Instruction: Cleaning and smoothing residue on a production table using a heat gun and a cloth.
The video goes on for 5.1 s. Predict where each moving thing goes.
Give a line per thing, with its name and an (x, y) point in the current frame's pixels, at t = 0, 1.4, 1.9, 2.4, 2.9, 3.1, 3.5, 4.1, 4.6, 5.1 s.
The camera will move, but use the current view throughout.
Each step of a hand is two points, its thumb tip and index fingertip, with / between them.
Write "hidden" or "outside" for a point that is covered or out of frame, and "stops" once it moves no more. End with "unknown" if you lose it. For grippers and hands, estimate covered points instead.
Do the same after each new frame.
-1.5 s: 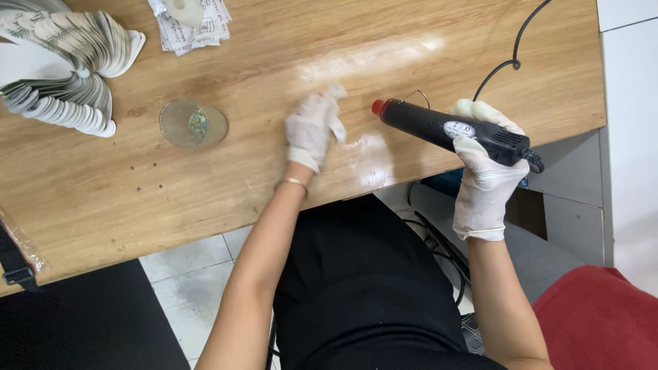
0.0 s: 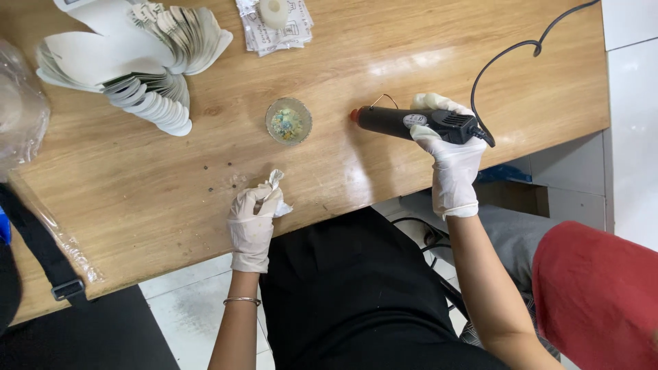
black heat gun with red nozzle: (415, 123) (424, 97) (409, 97) (403, 84) (401, 70) (398, 68) (396, 82) (444, 131) (522, 150) (526, 151)
crumpled white cloth: (276, 193) (271, 198) (268, 198) (267, 200) (268, 203) (267, 203) (273, 205) (365, 149) (398, 119) (409, 120)
left hand: (278, 196)/(271, 197) (271, 201)/(265, 201) (269, 202)/(263, 202) (268, 203)/(261, 204) (269, 206)/(262, 207) (269, 206)/(262, 206) (271, 205)/(266, 201) (353, 156)/(356, 146) (397, 122)/(404, 123) (396, 126)/(413, 124)
right hand: (415, 132)/(435, 100) (421, 101)/(445, 72) (408, 101)/(434, 75) (399, 87)/(424, 58) (396, 71)/(422, 42) (395, 70)/(419, 41) (393, 85)/(413, 55) (448, 138)/(460, 107) (532, 157)/(554, 129) (536, 159)/(555, 129)

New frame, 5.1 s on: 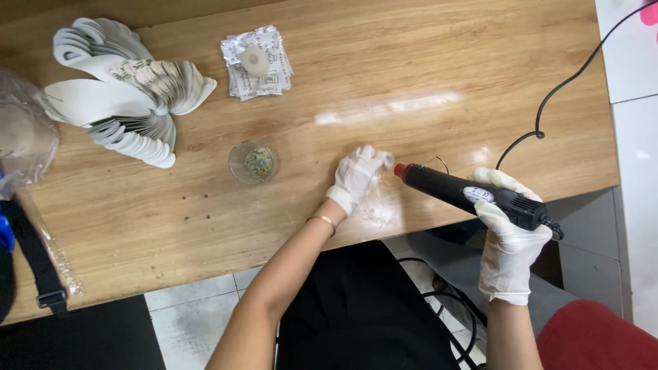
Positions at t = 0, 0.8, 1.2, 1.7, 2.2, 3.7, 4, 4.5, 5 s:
black heat gun with red nozzle: (470, 194) (430, 190) (375, 100) (359, 56) (320, 42) (285, 26) (276, 12) (295, 5) outside
crumpled white cloth: (383, 159) hidden hidden hidden hidden (184, 190) (185, 194) (187, 196) (203, 199)
stack of printed white packets: (257, 66) (272, 75) (251, 81) (239, 80) (231, 74) (212, 88) stops
small white tape roll: (254, 61) (225, 86) (212, 98) (198, 91) (169, 69) stops
fanned bundle of white tags: (125, 95) (125, 95) (125, 95) (107, 110) (86, 95) (85, 101) stops
left hand: (372, 165)/(386, 163) (266, 87)/(251, 56) (292, 66)/(253, 81) (267, 85)/(257, 75) (228, 92)/(252, 80) (178, 193)/(171, 186) (175, 196)/(174, 192) (184, 201)/(175, 198) (194, 203)/(191, 201)
right hand: (478, 203)/(498, 174) (440, 197)/(458, 171) (377, 96)/(398, 72) (363, 49)/(376, 25) (317, 35)/(325, 16) (280, 20)/(299, 14) (273, 9)/(296, 16) outside outside

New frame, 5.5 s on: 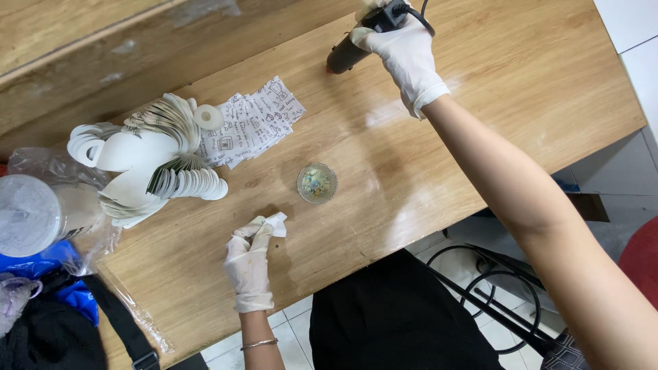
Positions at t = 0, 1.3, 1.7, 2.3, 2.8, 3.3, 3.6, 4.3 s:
black heat gun with red nozzle: (365, 39) (374, 29) (401, 39) (435, 42) (485, 39) (497, 31) (505, 32) (416, 53)
crumpled white cloth: (273, 224) (328, 197) (327, 184) (347, 133) (311, 42) (303, 53) (284, 44) hidden
small clear cup with colored bits: (317, 183) (294, 177) (280, 186) (271, 183) stops
left hand: (268, 228)/(264, 228) (323, 183)/(292, 146) (320, 190)/(304, 169) (341, 145)/(340, 133) (311, 35)/(314, 42) (313, 61)/(309, 68) (287, 53)/(287, 58) (299, 113)/(295, 110)
right hand: (356, 36)/(360, 20) (373, 22)/(382, 11) (397, 33)/(404, 19) (434, 39)/(437, 22) (484, 36)/(492, 13) (499, 29)/(508, 2) (508, 30)/(518, 1) (419, 53)/(421, 21)

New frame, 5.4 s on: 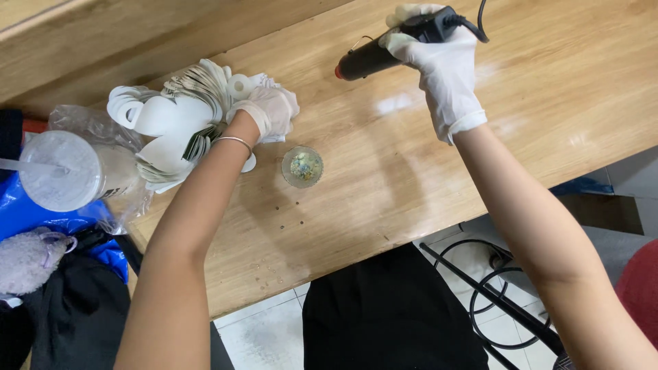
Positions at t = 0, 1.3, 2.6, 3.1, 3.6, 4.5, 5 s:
black heat gun with red nozzle: (395, 49) (327, 36) (374, 34) (345, 45) (338, 57) (374, 53) (374, 62)
crumpled white cloth: hidden (261, 218) (264, 222) (259, 223) (259, 222) (256, 222) (247, 185)
stack of printed white packets: (263, 90) (271, 113) stops
small white tape roll: (240, 87) (254, 90) stops
left hand: (287, 127)/(286, 118) (267, 223)/(257, 218) (272, 226)/(256, 230) (265, 228)/(253, 233) (266, 226)/(254, 232) (266, 222)/(248, 209) (294, 193)/(263, 176)
right hand: (388, 41)/(397, 22) (318, 29)/(334, 24) (365, 30)/(383, 20) (334, 41)/(356, 30) (330, 50)/(338, 30) (366, 51)/(373, 28) (371, 63)/(386, 39)

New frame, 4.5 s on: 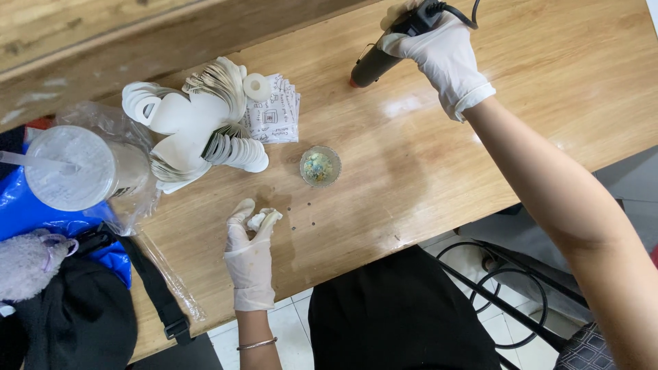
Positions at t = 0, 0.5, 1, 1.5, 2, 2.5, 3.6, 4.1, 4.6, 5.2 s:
black heat gun with red nozzle: (393, 47) (391, 57) (367, 69) (383, 69) (451, 82) (555, 87) (504, 104) (418, 97) (376, 114) (401, 114)
crumpled white cloth: (264, 218) (255, 181) (267, 162) (231, 180) (335, 108) (334, 77) (351, 190) (291, 264) (293, 299) (305, 322)
small clear cup with colored bits: (320, 165) (320, 165) (299, 175) (260, 202) stops
left hand: (276, 217)/(256, 205) (303, 188)/(271, 171) (327, 185)/(276, 155) (301, 194)/(233, 178) (339, 109)/(333, 109) (331, 69)/(333, 83) (357, 187)/(354, 189) (292, 272)/(291, 267) (301, 307)/(297, 307) (313, 331)/(307, 333)
right hand: (386, 45)/(393, 23) (388, 57)/(403, 35) (366, 70)/(370, 43) (378, 70)/(385, 45) (454, 82)/(461, 56) (570, 88)/(587, 60) (513, 108)/(527, 82) (419, 91)/(433, 68) (376, 104)/(380, 84) (395, 105)/(398, 90)

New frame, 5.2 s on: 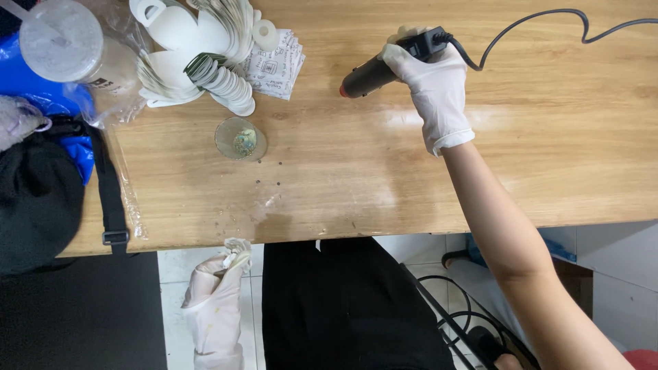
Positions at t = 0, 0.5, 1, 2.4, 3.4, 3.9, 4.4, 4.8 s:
black heat gun with red nozzle: (391, 65) (428, 69) (448, 72) (378, 97) (470, 111) (429, 105) (377, 85) (356, 70)
crumpled white cloth: (236, 253) (237, 236) (226, 195) (242, 221) (226, 192) (200, 171) (173, 188) (150, 184)
left hand: (241, 263)/(235, 263) (237, 250)/(235, 247) (222, 206)/(219, 197) (240, 234)/(232, 231) (222, 205)/(215, 200) (198, 183)/(191, 178) (172, 197)/(166, 191) (146, 203)/(144, 188)
right hand: (386, 50)/(395, 38) (429, 51)/(440, 41) (454, 50)/(464, 46) (374, 89)/(385, 74) (485, 90)/(497, 91) (442, 83)/(457, 84) (384, 63)/(401, 59) (362, 48)/(379, 43)

